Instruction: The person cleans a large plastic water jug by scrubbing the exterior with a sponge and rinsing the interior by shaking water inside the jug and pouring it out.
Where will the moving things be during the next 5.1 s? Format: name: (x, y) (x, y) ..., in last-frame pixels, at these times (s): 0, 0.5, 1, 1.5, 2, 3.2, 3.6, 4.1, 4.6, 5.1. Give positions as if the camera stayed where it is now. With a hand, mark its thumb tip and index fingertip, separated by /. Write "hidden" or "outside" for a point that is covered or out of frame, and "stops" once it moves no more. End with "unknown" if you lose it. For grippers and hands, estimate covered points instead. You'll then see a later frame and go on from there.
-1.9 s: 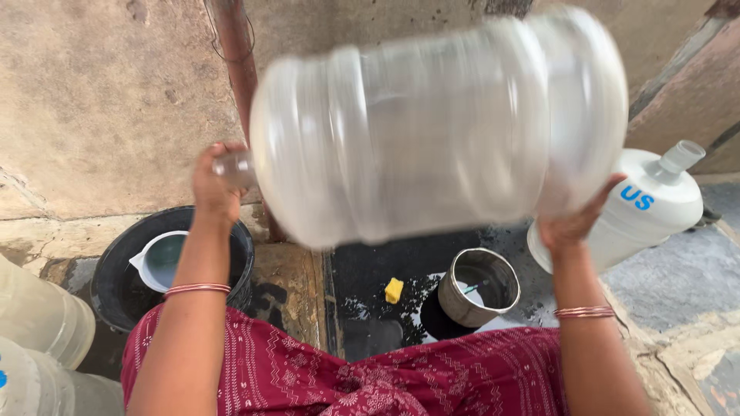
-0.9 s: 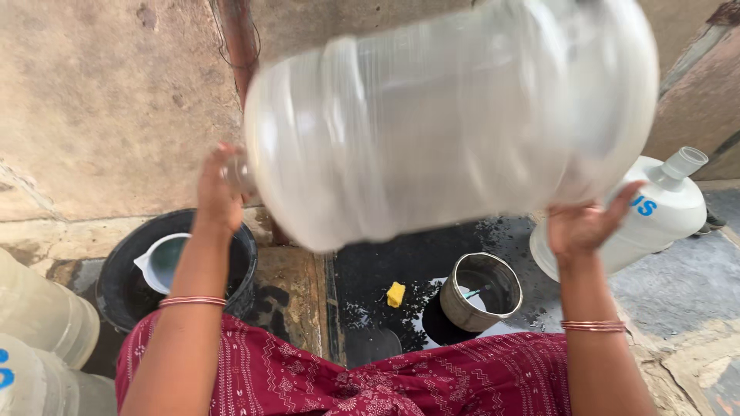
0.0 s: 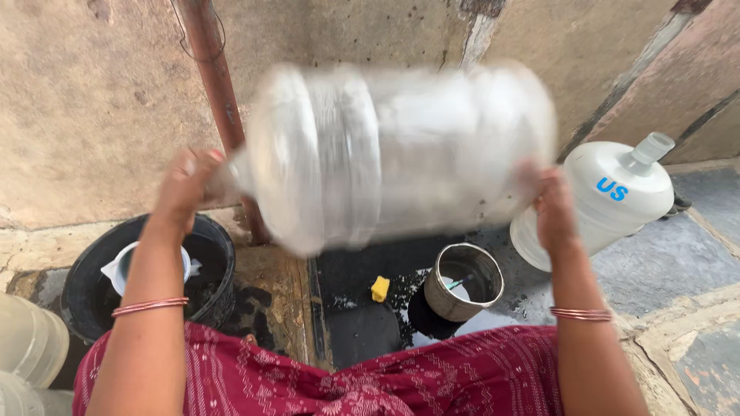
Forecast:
large clear plastic water jug: (395, 156) (399, 149) (389, 146) (388, 144) (383, 158) (416, 110) (383, 178) (400, 116) (380, 206) (394, 118)
left hand: (215, 158)/(216, 161) (201, 142)/(210, 160) (190, 139)/(187, 139) (199, 138)/(193, 145) (186, 150)/(188, 149) (157, 141)/(160, 124) (192, 157)/(209, 174) (183, 146)/(168, 125) (202, 156)/(216, 168) (193, 160)/(197, 150)
right hand: (542, 172)/(529, 169) (574, 170)/(552, 147) (541, 170)/(525, 162) (566, 171)/(539, 149) (522, 176)/(516, 182) (598, 174)/(561, 152) (548, 178)/(526, 164) (584, 157)/(556, 146) (499, 178)/(497, 172) (582, 167)/(559, 136)

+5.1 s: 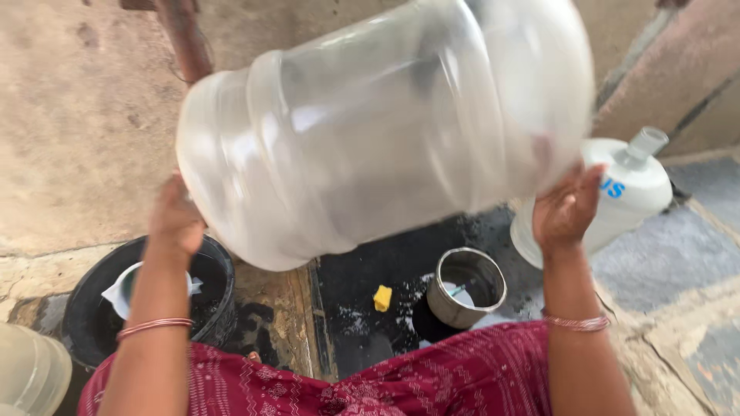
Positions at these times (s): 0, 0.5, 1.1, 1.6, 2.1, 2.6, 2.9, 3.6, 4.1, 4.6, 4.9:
large clear plastic water jug: (387, 129) (401, 249) (409, 143) (387, 259) (403, 152) (383, 261) (400, 133) (387, 255) (407, 145) (331, 217) (334, 264)
left hand: (194, 182)/(198, 172) (250, 222)/(254, 246) (177, 167)/(192, 166) (245, 222)/(242, 257) (184, 161)/(184, 164) (242, 214)/(239, 248) (193, 178)/(186, 161) (248, 220)/(244, 238) (168, 160)/(162, 157) (212, 154)/(176, 149) (387, 209)/(366, 173)
right hand: (577, 167)/(552, 137) (501, 193)/(508, 207) (560, 170)/(567, 146) (481, 206)/(500, 223) (565, 171)/(539, 149) (477, 203)/(484, 217) (573, 164)/(544, 152) (483, 205)/(496, 218) (564, 181)/(519, 157) (463, 215)/(435, 235) (371, 245)/(389, 204)

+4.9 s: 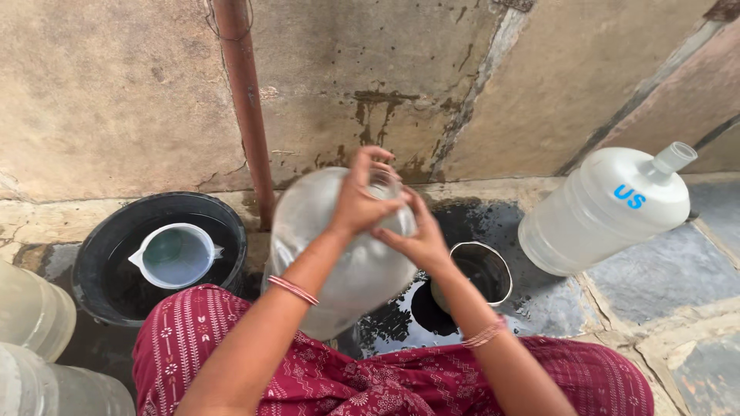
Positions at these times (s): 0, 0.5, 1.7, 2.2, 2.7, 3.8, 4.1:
large clear plastic water jug: (343, 245) (391, 152) (420, 119) (367, 229) (427, 123) (395, 154) (374, 240)
left hand: (404, 195)/(386, 155) (240, 123)/(230, 135) (291, 159)/(256, 67) (282, 165)/(267, 164) (270, 152)/(251, 93) (283, 142)/(248, 124) (291, 173)/(264, 182)
right hand: (382, 229)/(402, 189) (514, 129)/(530, 98) (578, 179)/(541, 164) (516, 209)/(504, 229) (608, 171)/(572, 157) (561, 191)/(531, 186) (510, 227)/(510, 247)

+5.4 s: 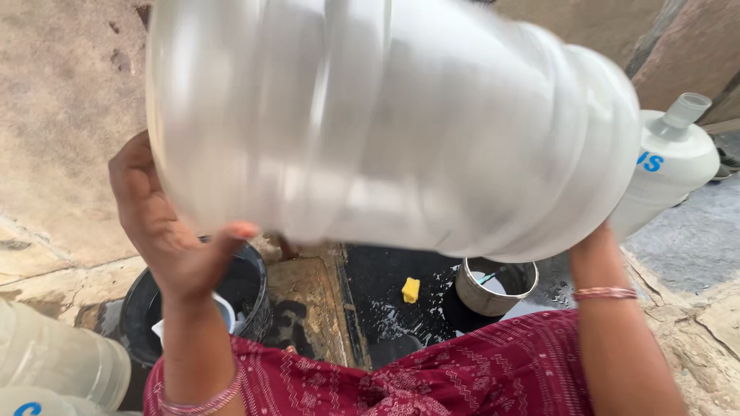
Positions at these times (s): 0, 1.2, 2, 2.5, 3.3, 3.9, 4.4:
large clear plastic water jug: (387, 125) (404, 122) (392, 121) (378, 276) (378, 203) (386, 110) (373, 265)
left hand: (228, 213)/(180, 143) (282, 198)/(230, 105) (216, 191)/(198, 122) (299, 221)/(270, 229) (273, 183)/(247, 175) (227, 191)/(195, 131) (295, 214)/(271, 224)
right hand: (648, 141)/(594, 132) (576, 163)/(548, 156) (652, 128)/(588, 146) (504, 236)/(508, 270) (539, 187)/(514, 202) (647, 133)/(577, 129) (517, 213)/(501, 252)

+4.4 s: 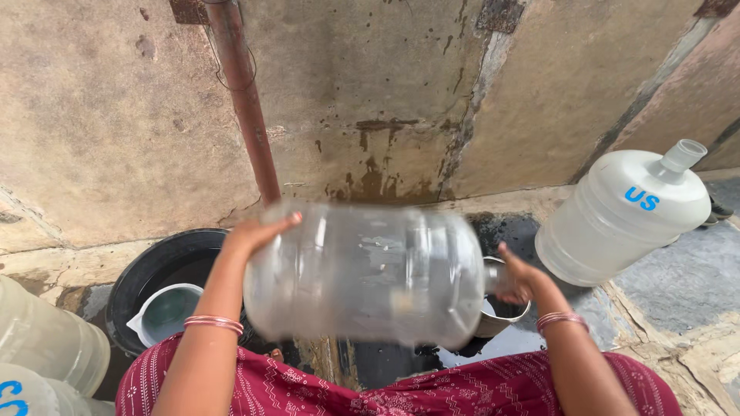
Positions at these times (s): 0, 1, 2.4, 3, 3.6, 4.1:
large clear plastic water jug: (367, 275) (357, 281) (409, 140) (381, 256) (394, 168) (390, 157)
left hand: (296, 217)/(268, 225) (291, 215)/(247, 221) (237, 196)/(217, 134) (288, 206)/(266, 221) (264, 188)/(248, 167) (214, 172)/(232, 178)
right hand: (509, 236)/(490, 273) (485, 253)/(478, 285) (617, 174)/(587, 161) (526, 215)/(527, 244) (592, 186)/(562, 180) (600, 182)/(568, 187)

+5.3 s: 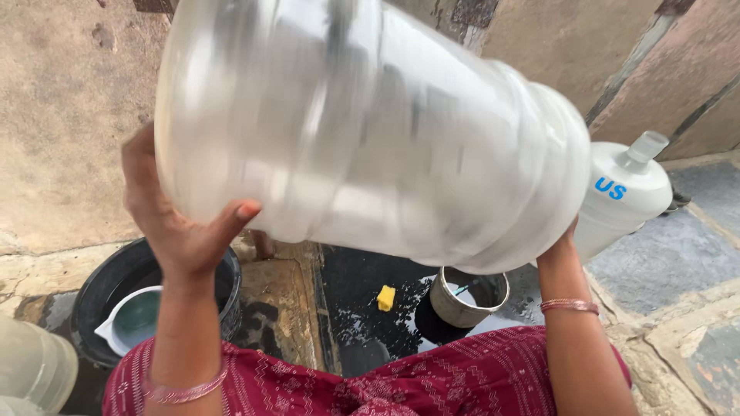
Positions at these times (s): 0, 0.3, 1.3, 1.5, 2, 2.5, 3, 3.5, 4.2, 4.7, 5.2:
large clear plastic water jug: (370, 129) (358, 187) (370, 229) (371, 261) (384, 235) (390, 122) (350, 257) (394, 132) (368, 220) (380, 168) (367, 239)
left hand: (244, 205)/(176, 128) (259, 191)/(225, 178) (278, 197)/(251, 210) (285, 213)/(254, 227) (260, 205)/(266, 219) (244, 159)/(211, 117) (274, 200)/(237, 204) (255, 184)/(218, 116) (267, 195)/(244, 203) (271, 175)/(246, 152) (265, 211)/(261, 226)
right hand: (569, 167)/(543, 165) (514, 208)/(493, 226) (526, 206)/(506, 228) (510, 213)/(510, 241) (574, 150)/(538, 180) (570, 170)/(555, 158) (479, 249)/(475, 281) (553, 177)/(529, 166) (513, 225)/(507, 248) (567, 178)/(542, 179) (540, 172)/(496, 197)

